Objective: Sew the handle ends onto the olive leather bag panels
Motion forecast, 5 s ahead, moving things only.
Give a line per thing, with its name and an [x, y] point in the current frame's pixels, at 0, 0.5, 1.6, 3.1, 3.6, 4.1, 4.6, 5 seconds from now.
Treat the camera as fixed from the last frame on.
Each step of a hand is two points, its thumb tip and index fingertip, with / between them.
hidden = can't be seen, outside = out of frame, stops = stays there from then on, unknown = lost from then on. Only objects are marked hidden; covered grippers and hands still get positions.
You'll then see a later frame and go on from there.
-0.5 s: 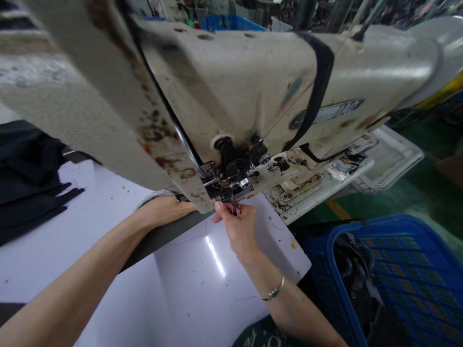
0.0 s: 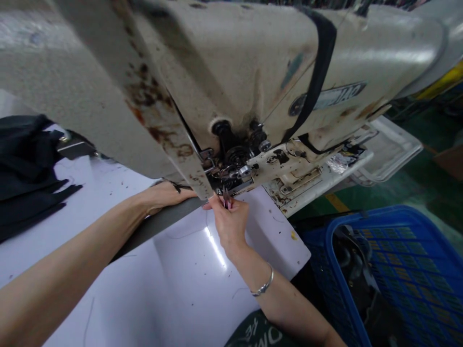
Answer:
olive leather panel with wrapped handle: [159, 222] [157, 238] [232, 242] hidden [155, 213] stops
olive leather panel with wrapped handle: [14, 326] [14, 326] [14, 326] [14, 326] [14, 326] outside [165, 222] [181, 198]
pink thread snips: [226, 200] [227, 200] [238, 192] hidden hidden [272, 216] [221, 245] [243, 218]
right hand: [210, 192]/[204, 206] [211, 191]/[204, 206] [216, 195]/[225, 204] unknown

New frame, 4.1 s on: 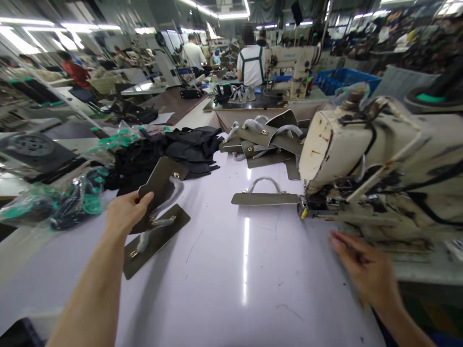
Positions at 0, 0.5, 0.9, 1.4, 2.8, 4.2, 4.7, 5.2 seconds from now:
olive leather panel with wrapped handle: [161, 187] [255, 208] [268, 198] [267, 190] [263, 183] [234, 213] [232, 223] [251, 219]
pink thread snips: [354, 251] [304, 243] [324, 236] [320, 222] [309, 216] [314, 223] stops
left hand: [160, 192]/[154, 193] [255, 214]/[254, 207] [278, 209]/[272, 199] [284, 191]/[276, 182] [283, 184]/[277, 179] unknown
right hand: [334, 243]/[333, 236] [284, 236]/[300, 259] [299, 232]/[296, 233] [302, 210]/[295, 219] [297, 202]/[296, 217] [304, 213]/[306, 232] [305, 212]/[307, 224] [306, 212]/[311, 231]

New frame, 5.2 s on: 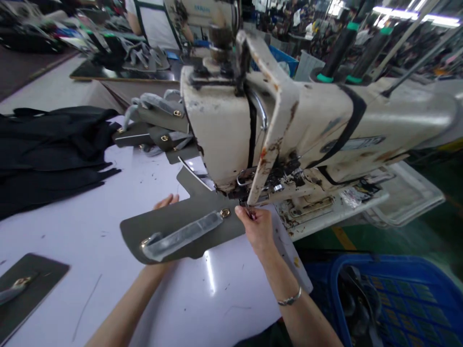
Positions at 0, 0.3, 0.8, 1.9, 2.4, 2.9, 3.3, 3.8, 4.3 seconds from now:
olive leather panel with wrapped handle: [192, 181] [193, 182] [183, 160] hidden hidden hidden hidden hidden hidden
olive leather panel with wrapped handle: [184, 229] [191, 219] [190, 211] [190, 211] [190, 211] [202, 223] [208, 224] stops
pink thread snips: [250, 213] [252, 216] [213, 211] hidden [258, 215] [258, 215] [264, 216] [261, 210] [263, 211]
left hand: [186, 211]/[176, 193] [188, 194]/[190, 177] [161, 171]/[165, 171] unknown
right hand: [238, 207]/[247, 226] [239, 210]/[237, 215] [216, 193]/[195, 203] unknown

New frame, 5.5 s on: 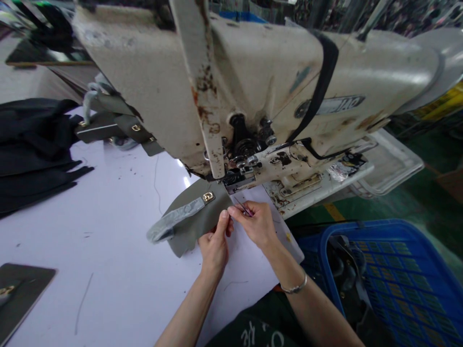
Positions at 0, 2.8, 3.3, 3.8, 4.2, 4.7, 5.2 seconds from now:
olive leather panel with wrapped handle: [194, 216] [166, 205] [160, 209] [165, 228] [208, 245] [234, 234] [231, 230]
pink thread snips: [244, 208] [235, 193] [228, 194] [228, 195] [237, 194] [243, 188] [243, 192]
right hand: [230, 209]/[232, 222] [218, 185]/[219, 199] [211, 187]/[210, 202] [212, 186]/[211, 200] [216, 190]/[216, 200] [217, 192]/[219, 195] [220, 197]/[222, 203]

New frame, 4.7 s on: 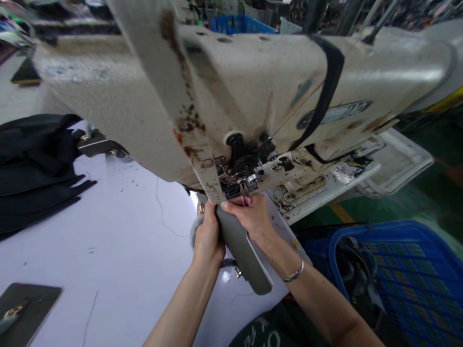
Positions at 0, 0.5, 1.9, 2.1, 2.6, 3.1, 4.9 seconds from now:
olive leather panel with wrapped handle: [239, 246] [236, 242] [230, 242] [231, 242] [230, 246] [228, 243] [221, 223]
pink thread snips: [246, 198] [246, 202] [256, 204] [255, 203] [257, 206] [253, 209] [251, 193]
left hand: [216, 197]/[218, 198] [227, 225]/[226, 215] [230, 226]/[224, 219] [232, 227]/[222, 218] [229, 227]/[229, 219] [235, 220]/[229, 215] [214, 195]/[215, 193]
right hand: [220, 204]/[222, 205] [222, 209]/[225, 214] [232, 215]/[241, 220] [233, 218]/[239, 219] [236, 231]/[236, 223] [234, 220]/[234, 222] [226, 199]/[236, 205]

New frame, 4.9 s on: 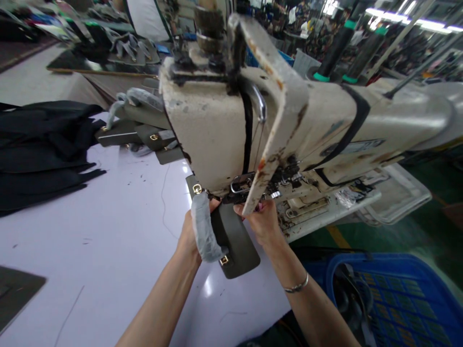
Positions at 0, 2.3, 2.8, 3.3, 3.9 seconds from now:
olive leather panel with wrapped handle: [226, 231] [201, 220] [202, 221] [210, 225] [218, 223]
pink thread snips: [259, 205] [250, 205] [250, 206] [244, 212] [248, 210]
right hand: [235, 208]/[243, 215] [229, 204]/[231, 208] [229, 206]/[230, 208] [223, 210]/[227, 220] [225, 209]/[228, 209]

